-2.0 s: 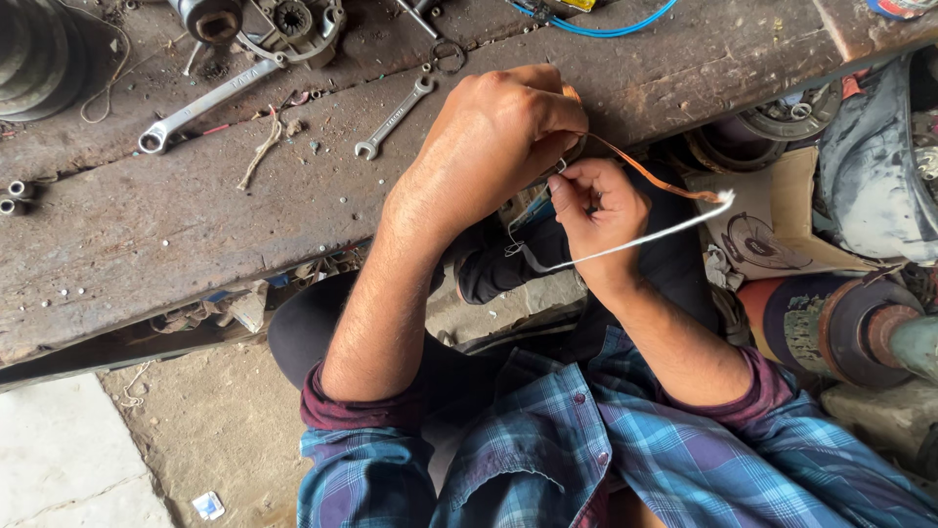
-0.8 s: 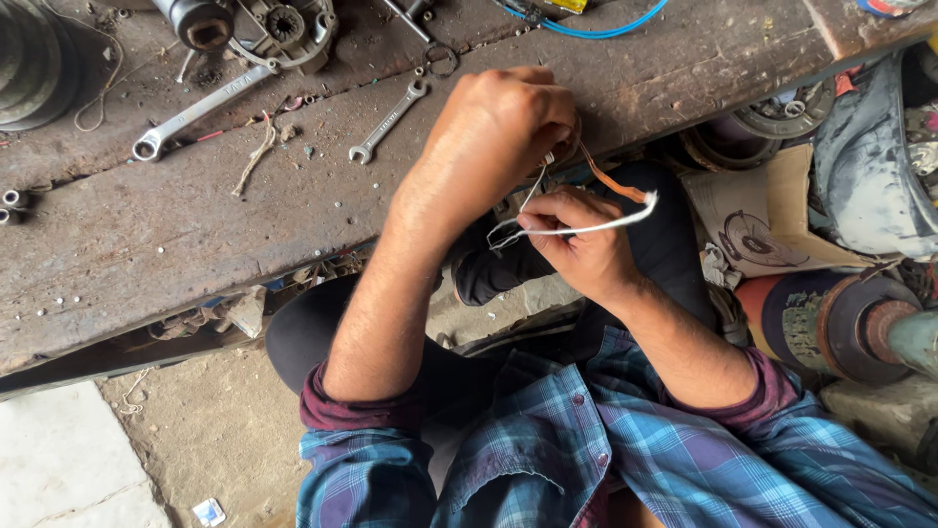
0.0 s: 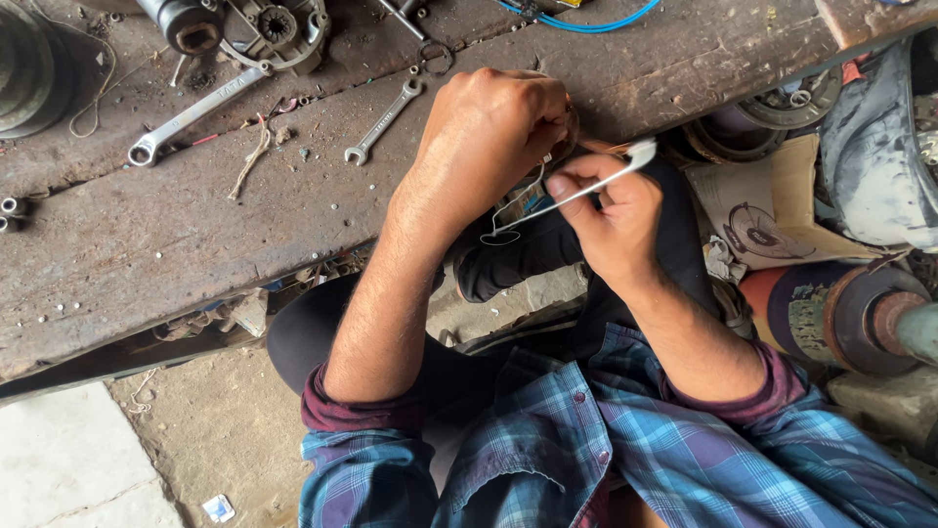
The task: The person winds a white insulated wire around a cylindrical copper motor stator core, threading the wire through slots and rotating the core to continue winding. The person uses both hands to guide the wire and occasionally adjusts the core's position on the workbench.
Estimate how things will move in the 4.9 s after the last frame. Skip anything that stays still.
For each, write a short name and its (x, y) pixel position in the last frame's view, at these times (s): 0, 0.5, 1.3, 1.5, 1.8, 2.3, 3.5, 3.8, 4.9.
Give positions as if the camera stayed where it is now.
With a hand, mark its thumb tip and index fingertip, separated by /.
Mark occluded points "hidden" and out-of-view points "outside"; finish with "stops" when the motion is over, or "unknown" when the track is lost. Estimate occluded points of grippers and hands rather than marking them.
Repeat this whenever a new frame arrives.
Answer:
copper-wound motor stator core: (544, 125) (540, 115) (533, 99) (533, 99) (533, 99) (533, 99) (548, 111) (543, 112) (537, 115)
white wire with copper tip: (560, 202) (540, 180) (572, 276) (654, 221) (586, 186) (660, 192) (641, 188) (642, 192) (685, 227)
left hand: (553, 126)/(545, 124) (570, 98)/(550, 95) (663, 194)/(678, 152) (664, 180)/(681, 144) (635, 205)/(613, 153) (624, 131)/(627, 79) (565, 111)/(580, 95) (545, 138)/(560, 123) (537, 144)/(546, 134)
right hand: (551, 181)/(561, 178) (586, 190)/(594, 194) (775, 318)/(797, 306) (717, 251)/(728, 227) (579, 230)/(577, 244) (740, 231)/(744, 250) (711, 232)/(687, 247) (726, 237)/(702, 250) (890, 241)/(882, 267)

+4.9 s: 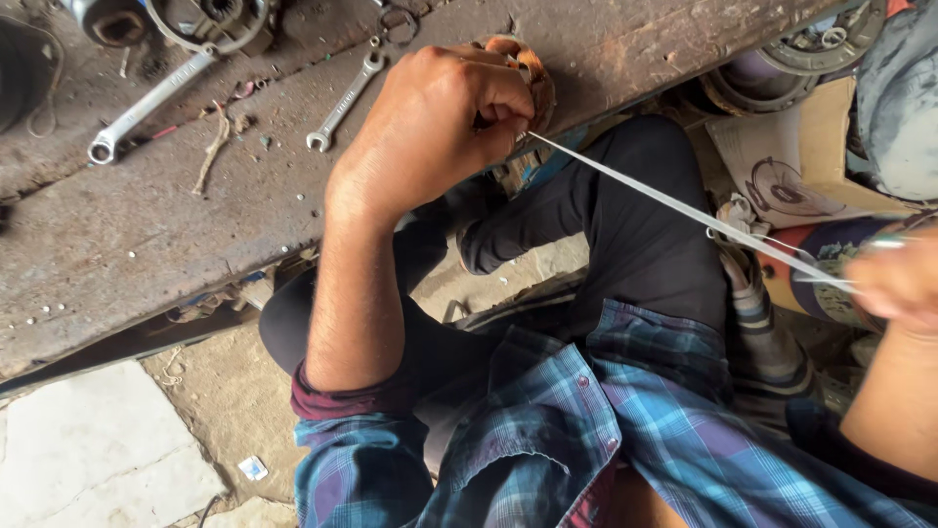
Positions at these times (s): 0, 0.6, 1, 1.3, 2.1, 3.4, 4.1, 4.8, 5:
copper-wound motor stator core: (513, 88) (499, 94) (458, 125) (459, 129) (488, 123) (458, 100) (400, 121) stops
white wire with copper tip: (682, 207) (605, 218) (622, 215) (683, 207) (627, 246) (589, 248) (629, 234) (654, 138) (629, 194)
left hand: (510, 126)/(517, 115) (499, 148)/(494, 124) (471, 161)/(473, 113) (654, 271)/(641, 222) (485, 143)/(479, 143) (485, 150)/(462, 128) (595, 186)/(578, 136) (572, 85)/(577, 135) (611, 101)/(590, 113)
right hand: (920, 211)/(909, 240) (727, 247)/(743, 272) (718, 229)/(700, 249) (794, 198)/(755, 209) (721, 251)/(741, 273) (676, 268)/(692, 294) (712, 252)/(688, 262) (703, 212)/(684, 232) (690, 196)/(669, 209)

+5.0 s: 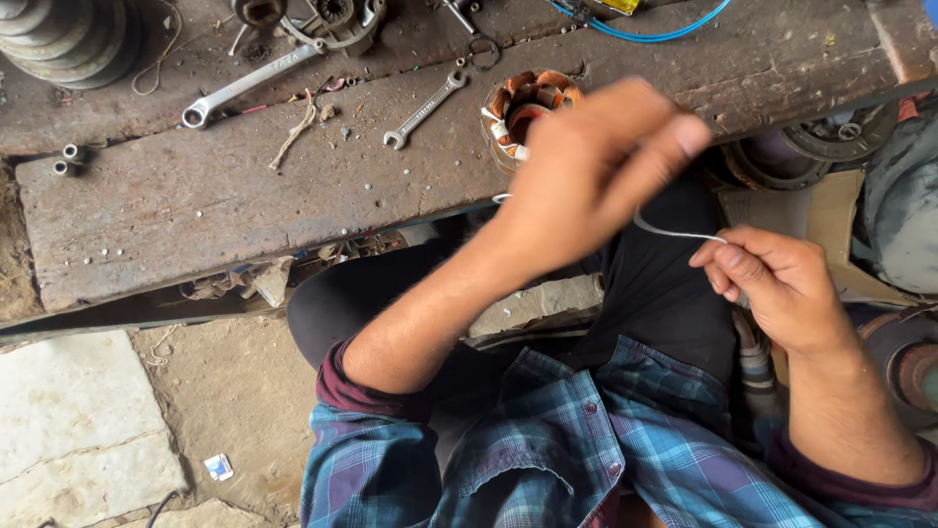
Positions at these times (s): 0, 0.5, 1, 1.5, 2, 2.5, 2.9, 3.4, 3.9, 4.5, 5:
white wire with copper tip: (674, 232) (723, 188) (650, 237) (579, 207) (586, 224) (576, 248) (580, 221) (541, 116) (661, 261) (579, 137) (595, 174)
left hand: (691, 138)/(662, 149) (679, 120)/(663, 156) (698, 187)/(677, 186) (536, 95)/(548, 82) (621, 211)/(622, 178) (600, 174)/(590, 146) (584, 162)/(594, 152) outside (605, 151)/(594, 114) (589, 109)/(590, 99) (573, 90)/(576, 65)
right hand: (722, 248)/(700, 258) (752, 245)/(740, 256) (710, 202)/(698, 217) (682, 211)/(667, 229) (668, 200)/(650, 219) (666, 183)/(648, 202) (660, 200)/(653, 211) (714, 220)/(706, 219) (794, 111)/(781, 110) (586, 125)/(585, 104) (593, 87)/(606, 86)

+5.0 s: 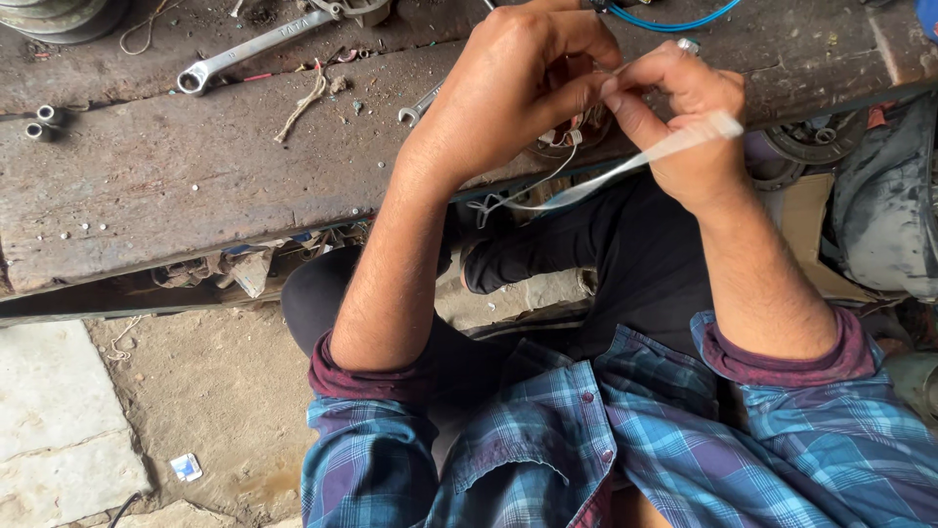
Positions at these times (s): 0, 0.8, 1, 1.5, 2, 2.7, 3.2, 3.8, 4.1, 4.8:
copper-wound motor stator core: (569, 117) (575, 113) (576, 112) (579, 110) (582, 90) (582, 90) (582, 90) (582, 90) (582, 90) hidden
white wire with copper tip: (608, 176) (604, 195) (588, 163) (554, 127) (573, 152) (651, 226) (643, 229) (621, 231) (609, 317) (632, 252)
left hand: (596, 90)/(601, 64) (617, 123)/(633, 111) (601, 113)/(608, 105) (588, 101)/(581, 91) (624, 72)/(613, 45) (715, 201)/(729, 161) (717, 211)/(748, 131) (743, 257)/(757, 187) (760, 274)/(868, 181) (764, 154)/(799, 63)
right hand: (609, 89)/(622, 89) (597, 116)/(606, 104) (595, 119)/(610, 106) (596, 158)/(615, 150) (663, 223)/(667, 220) (587, 269)/(599, 227) (576, 222)/(578, 208) (761, 275)/(781, 272) (638, 214)/(644, 209) (676, 211)/(668, 230)

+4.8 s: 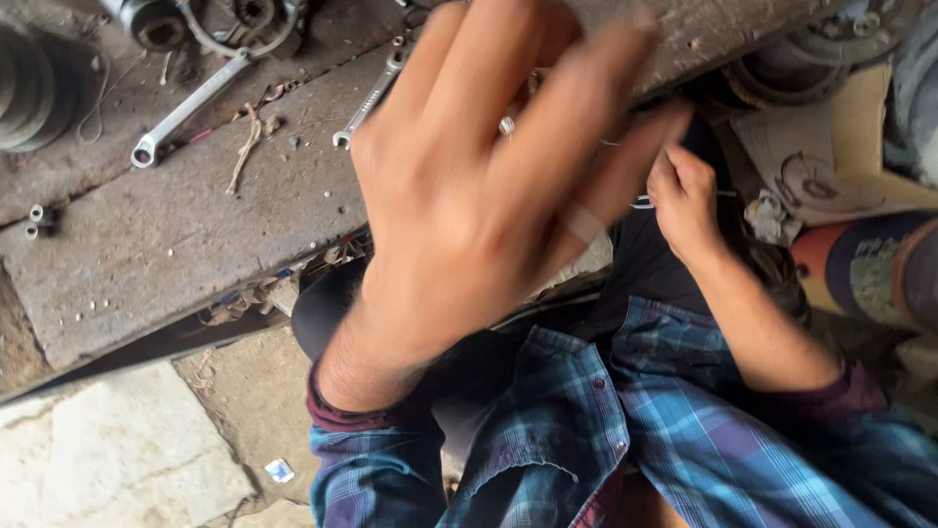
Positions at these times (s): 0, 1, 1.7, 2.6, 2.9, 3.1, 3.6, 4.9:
copper-wound motor stator core: hidden hidden (502, 88) (503, 87) (502, 97) (498, 94) (498, 93) (491, 105)
white wire with copper tip: (589, 223) (637, 140) (669, 173) (624, 175) (587, 176) (585, 168) (581, 164) (592, 171)
left hand: (631, 132)/(627, 21) (566, 45)/outside (508, 122)/(498, 106) (498, 112)/(518, 94) (494, 140)/(514, 83) (506, 129)/(509, 83) (501, 126)/(507, 90) (481, 145)/(498, 90)
right hand: (652, 150)/(649, 173) (716, 152)/(701, 173) (807, 202)/(790, 218) (736, 190)/(749, 177) (593, 174)/(598, 153) (564, 167)/(570, 152) (596, 187)/(584, 187) (720, 225)/(681, 245)

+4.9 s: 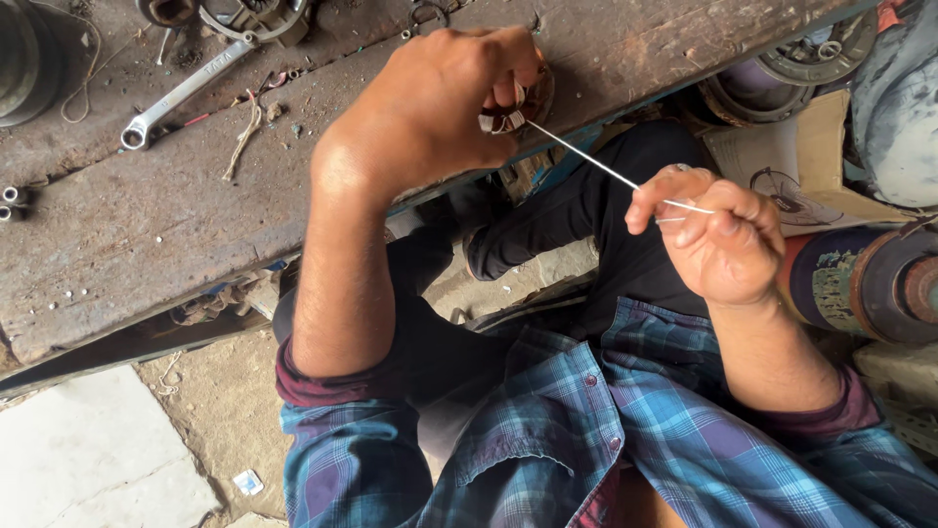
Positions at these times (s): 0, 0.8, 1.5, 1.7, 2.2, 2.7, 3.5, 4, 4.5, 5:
copper-wound motor stator core: (514, 94) (513, 85) (447, 123) stops
white wire with copper tip: (604, 167) (606, 158) (629, 233) (639, 209) (544, 241) (569, 163) (597, 186) (468, 193) (577, 275) (536, 81)
left hand: (499, 136)/(519, 82) (530, 118)/(532, 76) (628, 181)/(584, 168) (677, 238)/(642, 179) (327, 184)/(353, 187) (500, 162)/(503, 199) (603, 188)/(594, 192) (281, 181)/(308, 220) (300, 117)/(286, 114) (464, 81)/(457, 58)
right hand: (726, 221)/(687, 241) (679, 207)/(653, 216) (697, 222)/(684, 225) (669, 183)/(664, 183) (672, 220)/(661, 215) (635, 175)/(627, 169) (630, 151)/(625, 165) (659, 177)/(648, 171) (630, 40)/(619, 36) (486, 44)/(486, 35)

